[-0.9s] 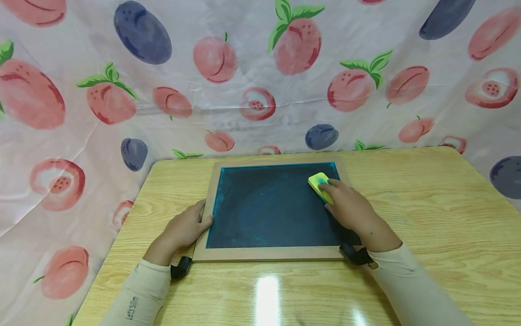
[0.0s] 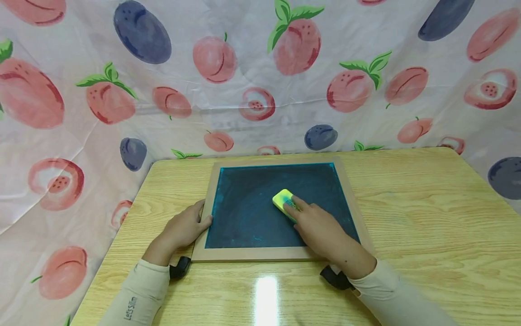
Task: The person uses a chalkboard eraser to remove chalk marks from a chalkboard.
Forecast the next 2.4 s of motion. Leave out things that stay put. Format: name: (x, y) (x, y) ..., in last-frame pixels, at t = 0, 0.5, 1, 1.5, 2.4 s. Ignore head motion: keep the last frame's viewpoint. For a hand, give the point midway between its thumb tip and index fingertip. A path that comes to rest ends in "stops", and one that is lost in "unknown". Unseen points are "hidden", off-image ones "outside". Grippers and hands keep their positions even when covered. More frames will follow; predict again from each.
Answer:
yellow-green chalkboard eraser: (287, 204) (267, 220) (302, 197) (326, 190) (369, 187)
right hand: (290, 216) (273, 232) (303, 210) (326, 200) (370, 192)

